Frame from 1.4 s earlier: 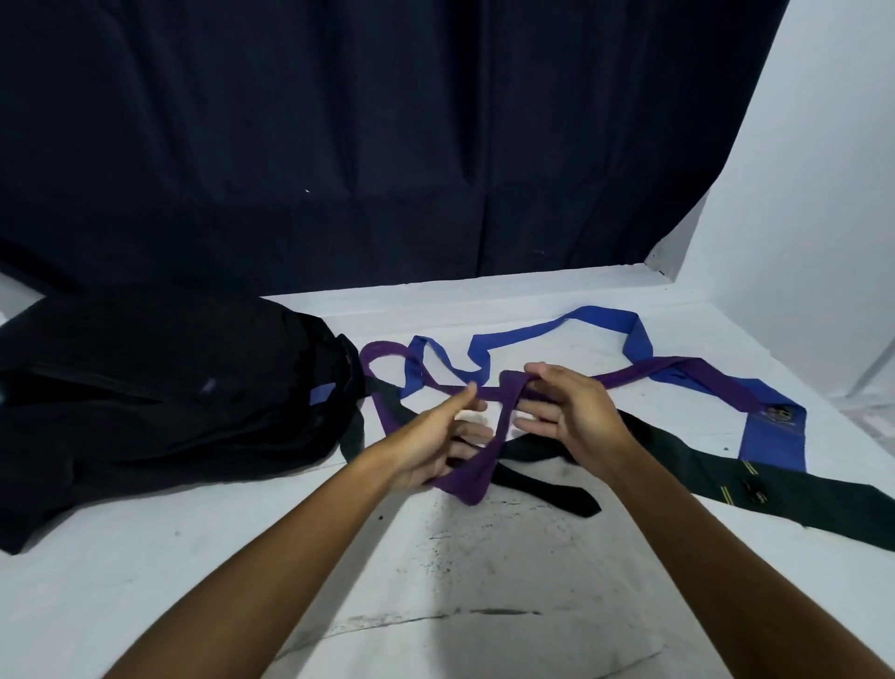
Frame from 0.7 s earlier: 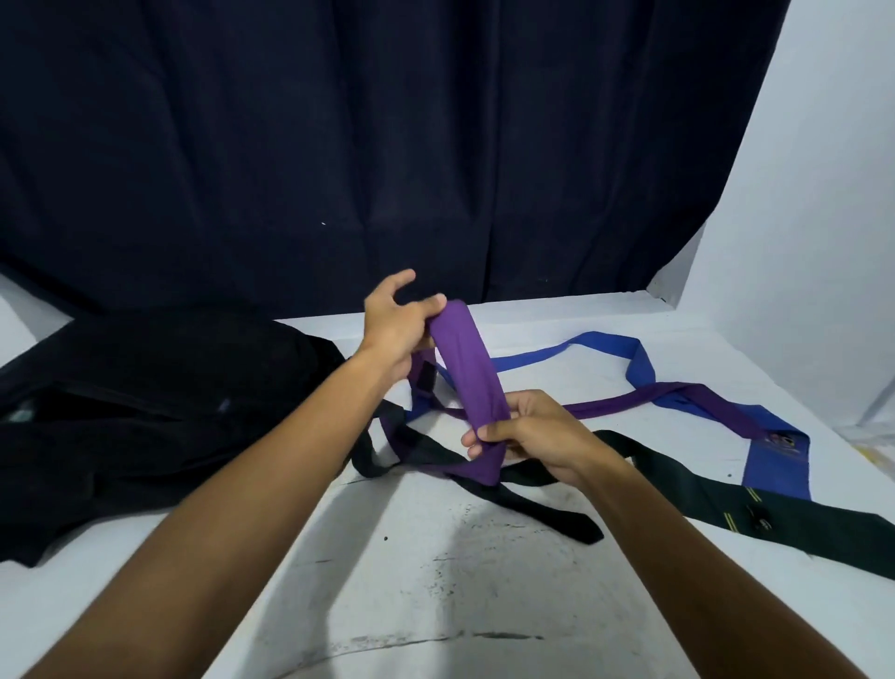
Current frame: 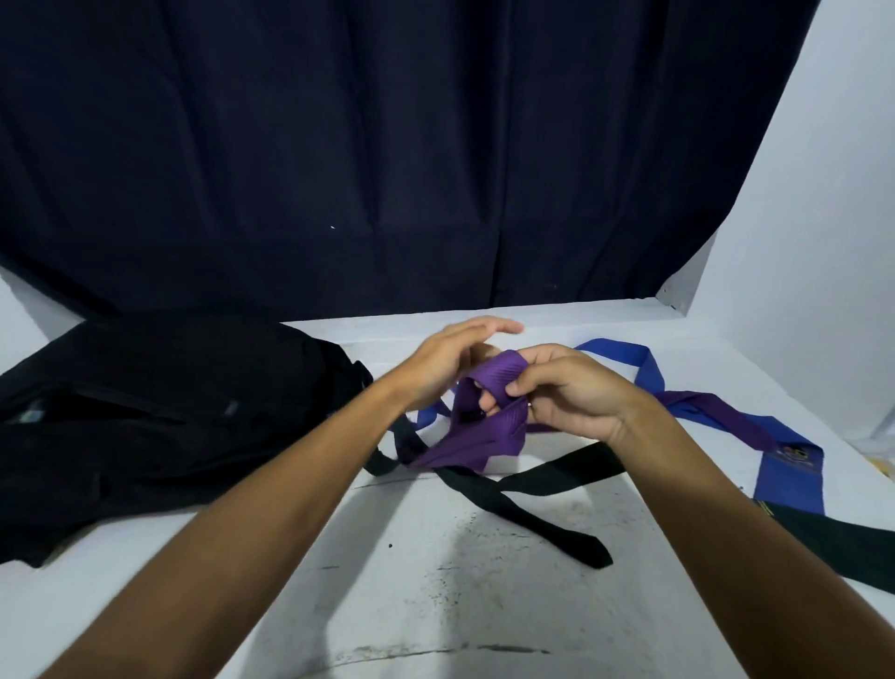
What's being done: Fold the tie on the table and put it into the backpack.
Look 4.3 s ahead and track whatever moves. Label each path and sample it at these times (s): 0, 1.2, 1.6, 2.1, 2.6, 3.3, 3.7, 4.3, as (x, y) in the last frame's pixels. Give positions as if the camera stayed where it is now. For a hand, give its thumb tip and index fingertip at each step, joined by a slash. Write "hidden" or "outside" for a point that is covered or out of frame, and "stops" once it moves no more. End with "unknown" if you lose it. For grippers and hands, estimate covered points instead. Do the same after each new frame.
purple tie: (492, 413) (503, 400) (441, 369) (485, 413) (473, 407) (498, 416) (514, 410) (479, 399)
left hand: (494, 324)/(520, 330) (479, 310)/(501, 327) (369, 242)/(374, 278) (483, 365)/(495, 385) (415, 383)/(391, 366) (441, 397)/(437, 385) (487, 463)/(500, 372) (407, 398)/(382, 366)
right hand: (506, 397)/(483, 395) (500, 392)/(471, 392) (533, 445)/(518, 445) (504, 435)/(499, 433) (554, 461)/(560, 467) (576, 466)/(589, 473) (533, 421)/(522, 442) (583, 454)/(564, 469)

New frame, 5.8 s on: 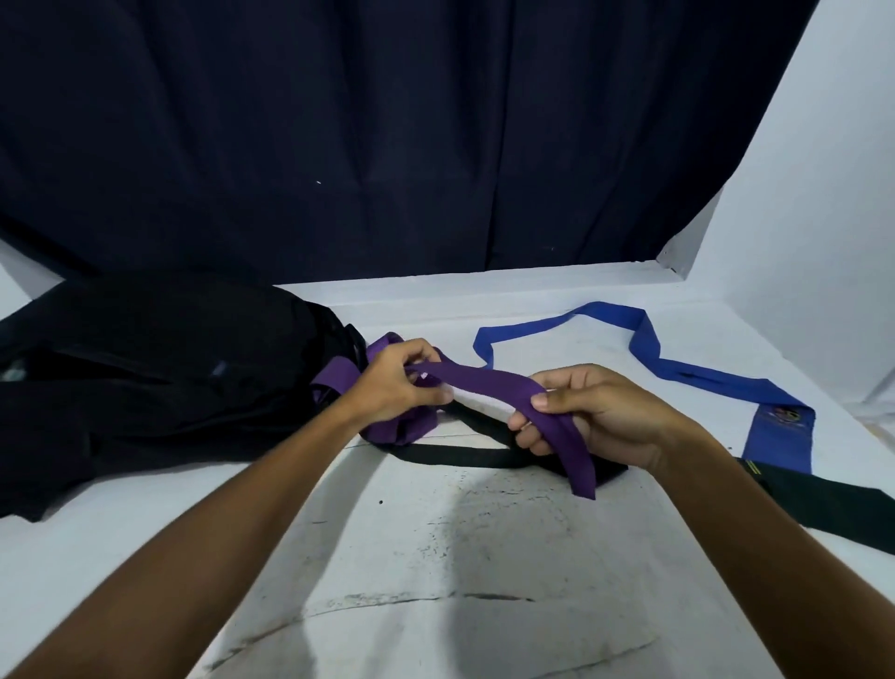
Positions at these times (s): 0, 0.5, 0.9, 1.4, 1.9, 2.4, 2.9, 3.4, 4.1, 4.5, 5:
purple tie: (482, 384) (475, 379) (499, 380) (488, 385) (503, 358) (479, 401) (481, 399) (483, 403) (491, 400) (499, 348) (493, 357)
left hand: (448, 400)/(438, 376) (470, 377)/(491, 356) (514, 369)/(515, 361) (498, 378)/(502, 362) (431, 355)/(488, 385) (447, 333)/(475, 339) (499, 418)/(495, 344) (498, 428)/(500, 347) (456, 347)/(464, 344) (453, 302)/(512, 338) (512, 363)/(521, 353)
right hand: (529, 406)/(504, 403) (522, 354)/(529, 311) (515, 320)/(541, 288) (496, 325)/(487, 348) (500, 322)/(497, 322) (485, 398)/(476, 392) (473, 379)/(482, 384) (480, 373)/(498, 342) (489, 377)/(477, 345) (506, 337)/(490, 286) (497, 346)/(488, 293)

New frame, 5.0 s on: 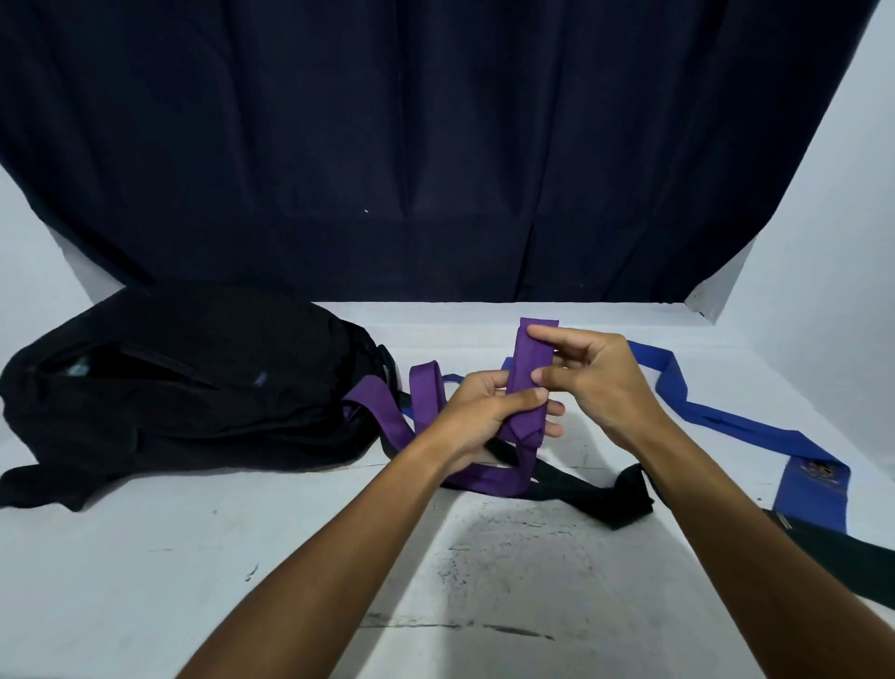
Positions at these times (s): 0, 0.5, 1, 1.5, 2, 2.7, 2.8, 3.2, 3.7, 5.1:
purple tie: (527, 388) (525, 386) (540, 357) (505, 479) (517, 430) (515, 430) (528, 424) (547, 330) (537, 359) (527, 370)
left hand: (545, 395)/(554, 386) (543, 395)/(549, 386) (475, 393)/(515, 438) (479, 318)/(497, 334) (507, 357)/(541, 372) (527, 416)/(537, 382) (503, 356)/(506, 383) (501, 308)/(552, 350) (546, 343)/(565, 358) (466, 369)/(529, 396)
right hand: (533, 378)/(527, 326) (534, 369)/(525, 341) (549, 331)/(550, 299) (510, 496)/(490, 470) (520, 417)/(510, 387) (513, 413)/(504, 383) (524, 398)/(517, 368) (561, 296)/(559, 264) (545, 323)/(545, 296) (528, 348)/(531, 312)

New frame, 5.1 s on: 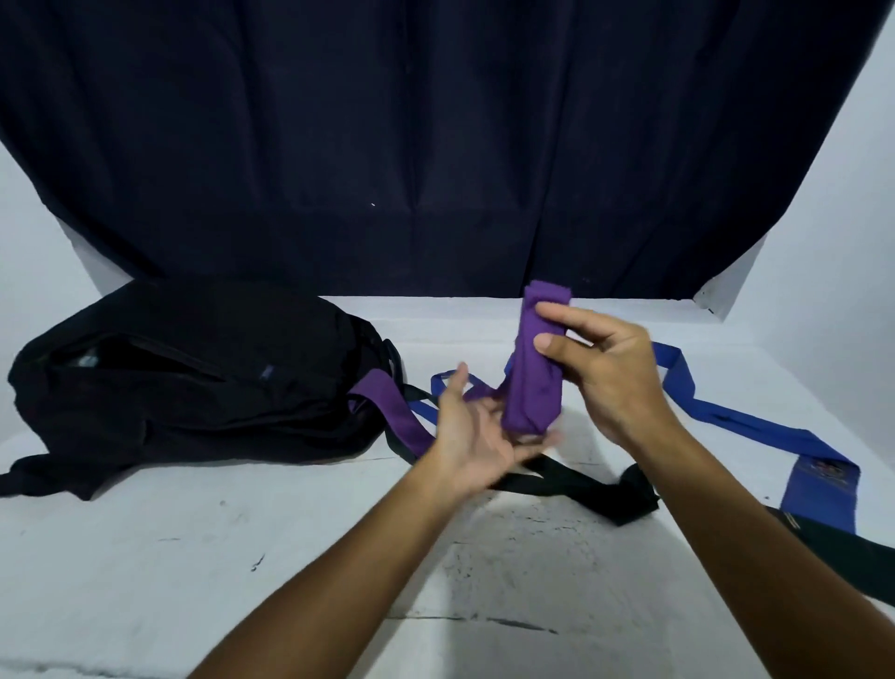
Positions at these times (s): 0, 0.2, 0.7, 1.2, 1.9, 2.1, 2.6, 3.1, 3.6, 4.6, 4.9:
purple tie: (534, 364) (508, 435) (513, 423) (507, 417) (542, 350) (542, 351) (525, 367) (536, 382) (518, 382) (511, 445) (526, 466)
left hand: (472, 363)/(535, 391) (462, 330)/(501, 355) (494, 354)/(532, 366) (526, 442)/(527, 367) (493, 318)/(538, 355) (492, 320)/(556, 350) (547, 391)/(551, 370) (557, 406)/(562, 394) (540, 392)/(547, 395) (463, 334)/(490, 351) (455, 342)/(483, 362)
right hand: (535, 342)/(539, 305) (504, 432)/(495, 395) (512, 402)/(505, 365) (499, 399)/(493, 364) (557, 324)/(540, 283) (554, 319)/(548, 283) (527, 340)/(522, 305) (526, 324)/(554, 291) (534, 375)/(511, 341) (528, 456)/(495, 399) (547, 473)/(503, 426)

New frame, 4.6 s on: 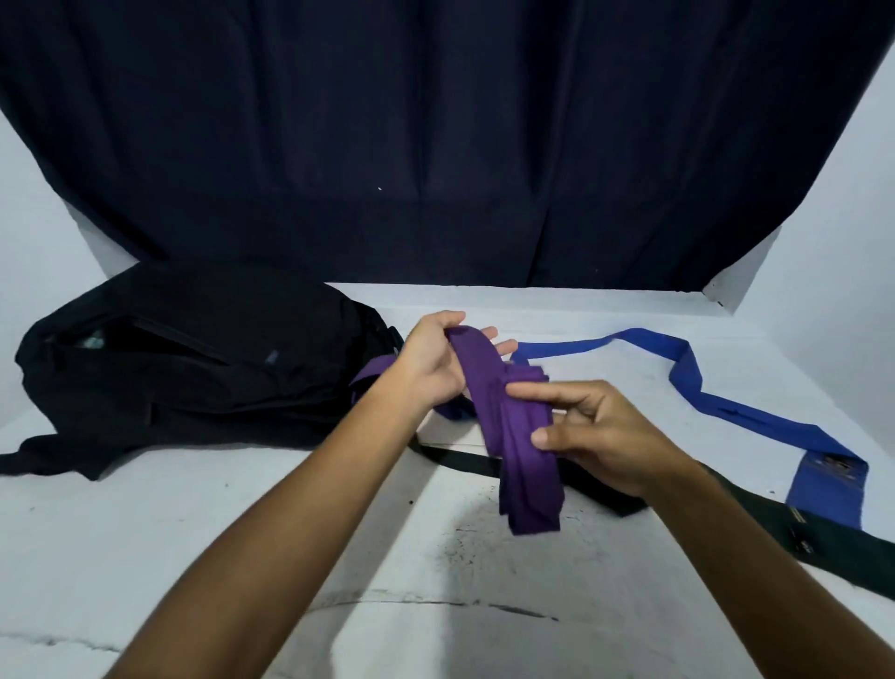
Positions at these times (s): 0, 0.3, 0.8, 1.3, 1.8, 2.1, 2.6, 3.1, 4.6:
purple tie: (517, 434) (532, 455) (522, 422) (508, 414) (507, 421) (504, 411) (506, 418) (513, 418) (539, 334)
left hand: (470, 322)/(497, 339) (462, 330)/(489, 351) (498, 328)/(517, 345) (537, 432)/(552, 386) (521, 444)/(542, 389) (490, 333)/(541, 367) (525, 442)/(549, 382) (540, 394)/(551, 372) (492, 280)/(543, 318)
right hand: (534, 445)/(502, 387) (554, 462)/(510, 414) (553, 420)/(524, 369) (508, 407)/(493, 361) (507, 402)/(492, 364) (504, 391)/(493, 355) (501, 400)/(482, 365) (515, 406)/(495, 366) (582, 314)/(554, 257)

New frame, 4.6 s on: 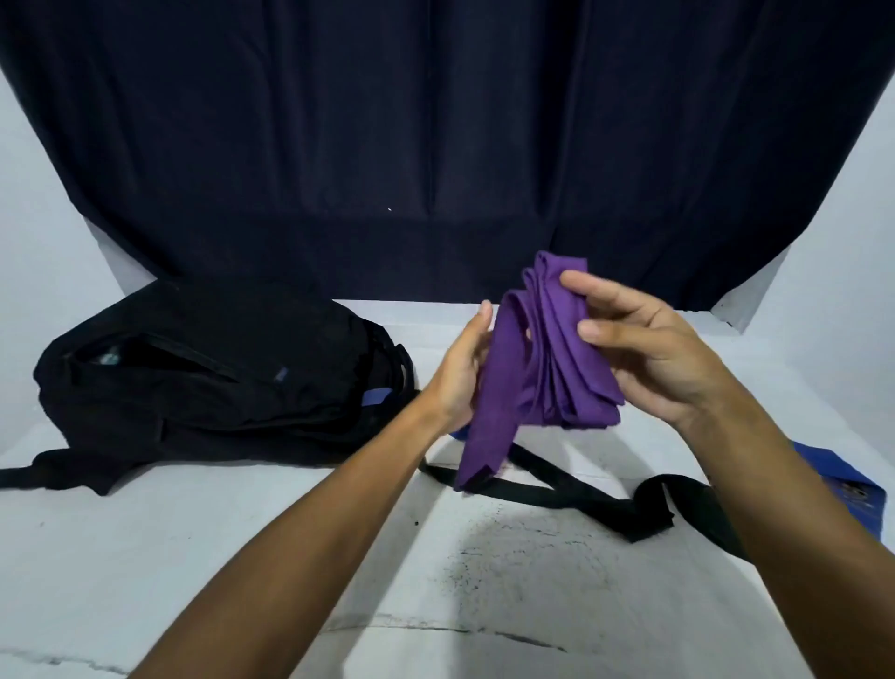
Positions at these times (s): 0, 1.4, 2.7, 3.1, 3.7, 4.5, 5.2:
purple tie: (545, 357) (553, 408) (510, 419) (447, 423) (209, 409) (121, 309) (194, 314)
black backpack: (224, 375) (224, 375) (224, 375) (224, 375) (224, 375) (181, 361) (168, 349)
left hand: (499, 303)/(550, 340) (582, 398)/(565, 390) (533, 445)/(527, 384) (470, 444)/(464, 387) (153, 332)/(157, 322) (160, 226)/(166, 234) (131, 210)/(132, 219)
right hand: (588, 339)/(561, 283) (560, 358)/(560, 325) (509, 408)/(502, 370) (455, 423)/(438, 382) (195, 427)/(209, 370) (90, 310)/(123, 276) (175, 318)/(204, 284)

